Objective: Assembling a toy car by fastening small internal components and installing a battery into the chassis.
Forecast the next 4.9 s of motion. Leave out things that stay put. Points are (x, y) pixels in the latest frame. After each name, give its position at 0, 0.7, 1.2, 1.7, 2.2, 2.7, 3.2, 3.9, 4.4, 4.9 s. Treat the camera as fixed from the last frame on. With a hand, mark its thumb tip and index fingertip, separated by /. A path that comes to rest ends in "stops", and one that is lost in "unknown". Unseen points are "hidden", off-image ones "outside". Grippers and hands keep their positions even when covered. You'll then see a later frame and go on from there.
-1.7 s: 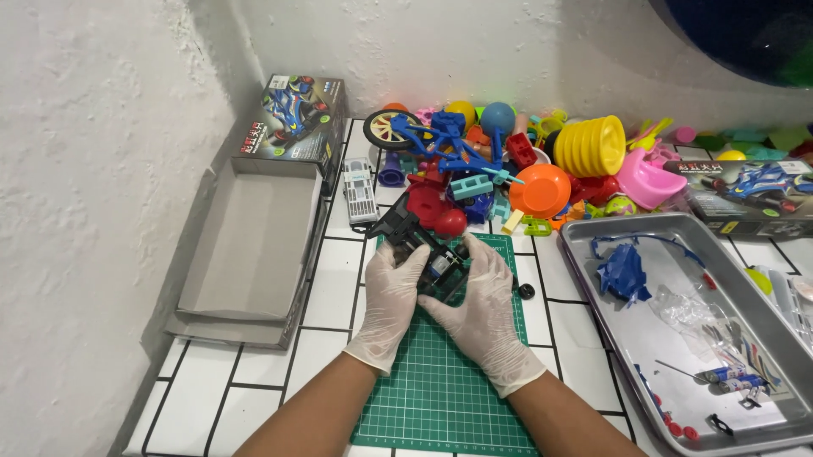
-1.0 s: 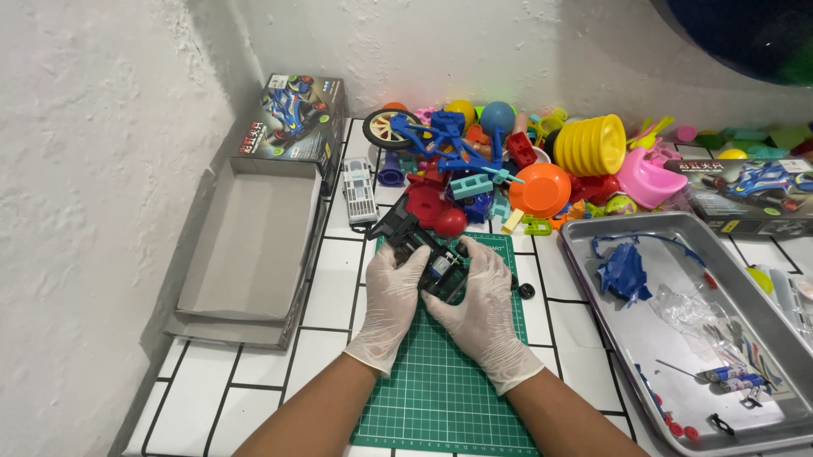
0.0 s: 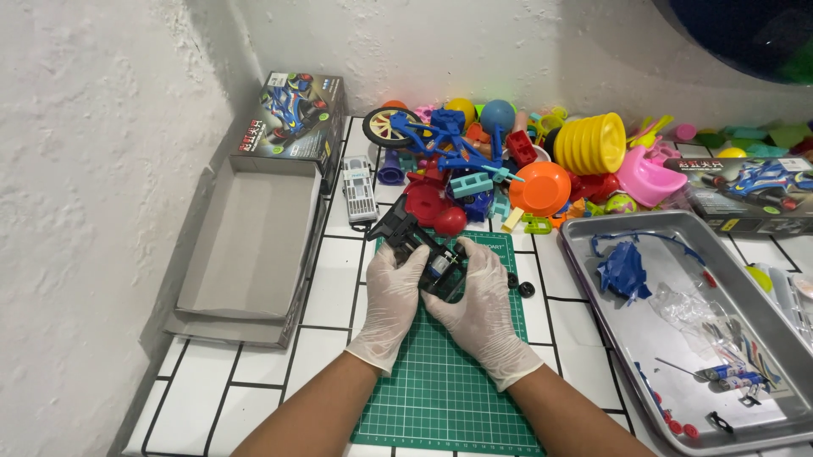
black toy car chassis: (418, 249) (419, 249) (418, 248) (429, 256) (430, 261) (430, 263) (432, 265) (431, 273) (433, 274) (441, 282)
left hand: (433, 246)/(426, 243) (435, 245)/(428, 241) (435, 242)/(427, 236) (441, 248)/(433, 241) (447, 252)/(438, 247) (446, 255)/(435, 252) (447, 259)/(441, 252) (451, 268)/(445, 265) (451, 267)/(447, 265) (462, 282)/(458, 274)
right hand: (425, 293)/(459, 239) (425, 293)/(458, 239) (423, 293)/(460, 236) (463, 283)/(462, 249) (465, 277)/(460, 260) (462, 279)/(453, 268) (461, 279)/(457, 287) (463, 296)/(440, 280) (458, 292)/(438, 279) (452, 272)/(461, 231)

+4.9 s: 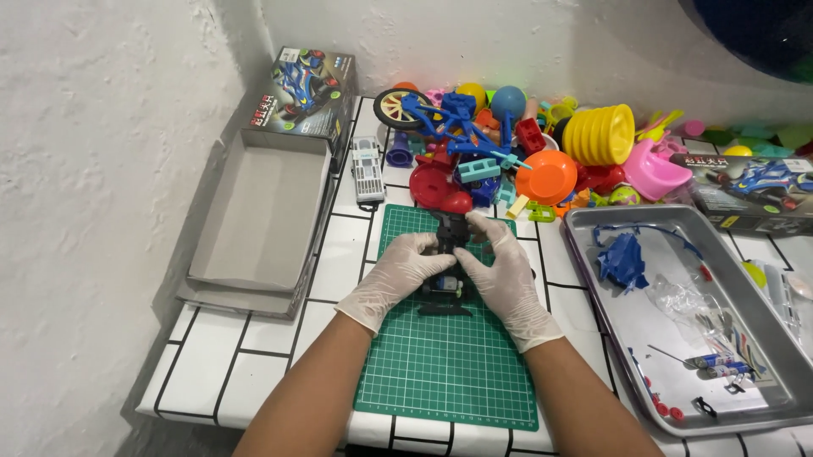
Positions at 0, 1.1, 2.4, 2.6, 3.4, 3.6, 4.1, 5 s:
black toy car chassis: (447, 263) (453, 264) (454, 254) (452, 253) (450, 253) (449, 251) (449, 244) (454, 261)
left hand: (468, 263)/(464, 255) (472, 249)/(468, 239) (467, 232)/(479, 225) (464, 237)/(481, 227) (460, 234)/(470, 227) (468, 231)/(474, 224) (457, 224)/(465, 216) (451, 241)/(444, 235)
right hand: (457, 254)/(468, 214) (466, 249)/(471, 230) (478, 243)/(472, 222) (481, 246)/(473, 222) (480, 252)/(467, 221) (480, 251)/(467, 218) (505, 231)/(501, 228) (672, 309)/(666, 289)

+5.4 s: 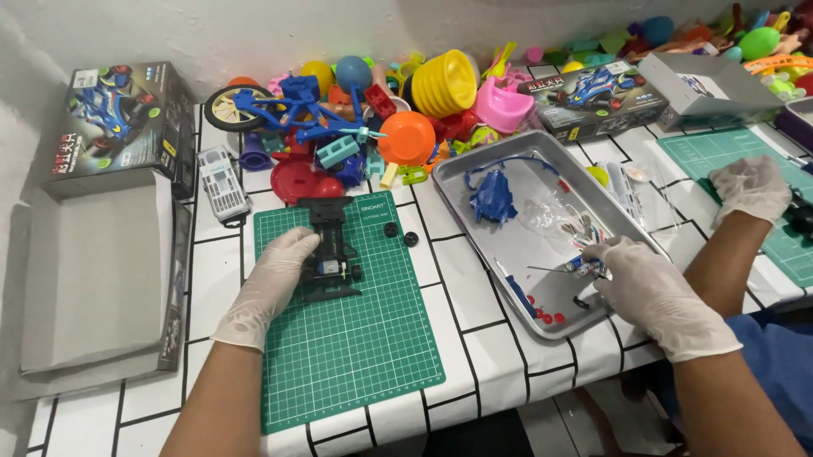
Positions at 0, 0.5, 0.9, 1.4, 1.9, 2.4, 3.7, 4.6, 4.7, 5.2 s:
blue and white AA battery: (581, 263) (581, 263) (573, 262) (521, 231) (364, 194) (358, 207) (355, 222) (344, 227) (332, 230) (312, 236)
left hand: (316, 235)/(326, 246) (315, 235)/(326, 245) (316, 235)/(324, 250) (312, 233)/(323, 243) (313, 229)/(317, 231) stops
right hand: (600, 282)/(586, 251) (588, 271)/(579, 254) (579, 275)/(580, 254) (524, 245)/(505, 219) (359, 189)/(354, 176) (350, 219)/(350, 184) (351, 224)/(358, 192) (343, 232)/(344, 212) (338, 237)/(339, 220) (314, 254)/(316, 243)

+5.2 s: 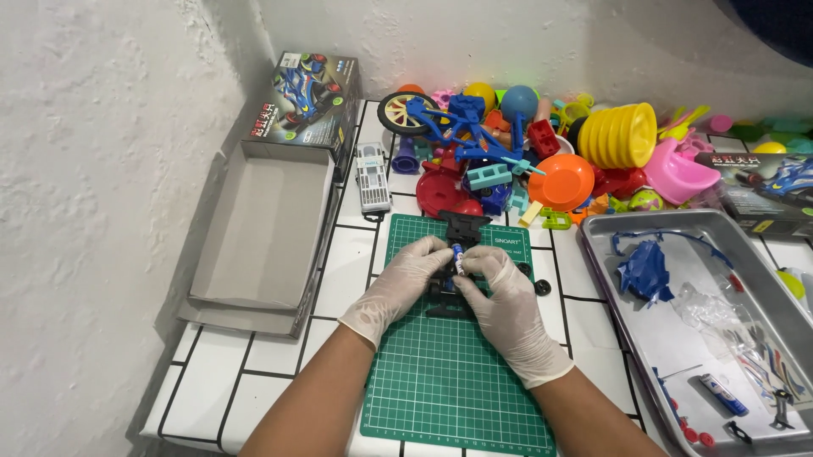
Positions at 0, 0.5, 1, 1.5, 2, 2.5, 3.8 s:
black toy car chassis: (457, 268) (457, 267) (458, 266) (459, 262) (465, 261) (465, 261) (474, 268)
left hand: (453, 252)/(452, 256) (455, 253)/(454, 256) (459, 250)/(454, 255) (459, 248)/(456, 250) (470, 262)/(462, 252) (472, 261)/(464, 252) (485, 266)/(476, 258)
right hand: (455, 277)/(462, 268) (455, 278)/(459, 262) (449, 282)/(457, 260) (461, 268)/(472, 248) (464, 267)/(480, 244) (461, 267)/(476, 250) (462, 259)/(464, 253)

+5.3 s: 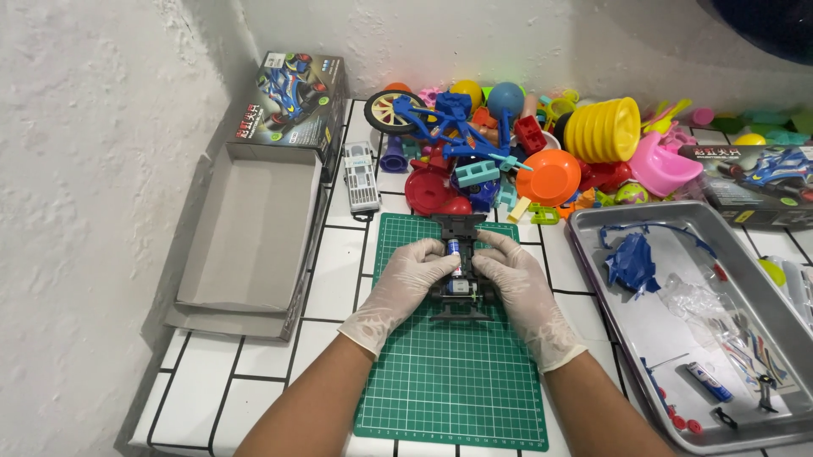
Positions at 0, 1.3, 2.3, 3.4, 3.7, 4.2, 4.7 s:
black toy car chassis: (459, 268) (458, 266) (457, 260) (461, 262) (467, 267) (459, 259) (456, 251)
left hand: (469, 257)/(459, 257) (468, 259)/(463, 244) (461, 256)/(465, 242) (476, 259)/(476, 249) (480, 268)/(481, 258) (476, 261)/(468, 246) (458, 254)/(460, 248)
right hand: (469, 260)/(471, 229) (452, 281)/(464, 234) (458, 266)/(479, 225) (449, 263)/(461, 232) (451, 264)/(458, 244) (513, 232)/(505, 223) (691, 304)/(679, 290)

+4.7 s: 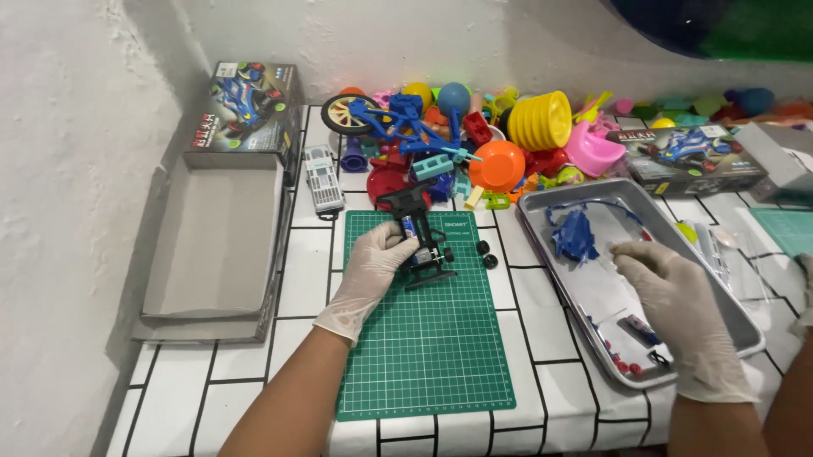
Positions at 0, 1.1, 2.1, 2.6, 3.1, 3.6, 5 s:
black toy car chassis: (418, 237) (423, 251) (428, 249) (430, 250) (429, 251) (430, 253) (431, 260)
blue and white AA battery: (410, 230) (416, 239) (421, 239) (425, 241) (426, 243) (426, 244) (426, 252)
blue and white AA battery: (642, 330) (458, 233) (462, 223) (445, 234) (437, 240) (436, 244) (436, 250)
left hand: (420, 240)/(422, 234) (435, 252)/(424, 241) (437, 250)/(428, 243) (439, 252)/(431, 243) (442, 254)/(433, 245) (443, 254)/(434, 246) (447, 264)/(437, 256)
right hand: (620, 261)/(611, 251) (459, 231)/(467, 207) (461, 222)/(471, 206) (440, 233)/(455, 218) (435, 242)/(443, 226) (435, 243)/(437, 230) (424, 255)/(425, 234)

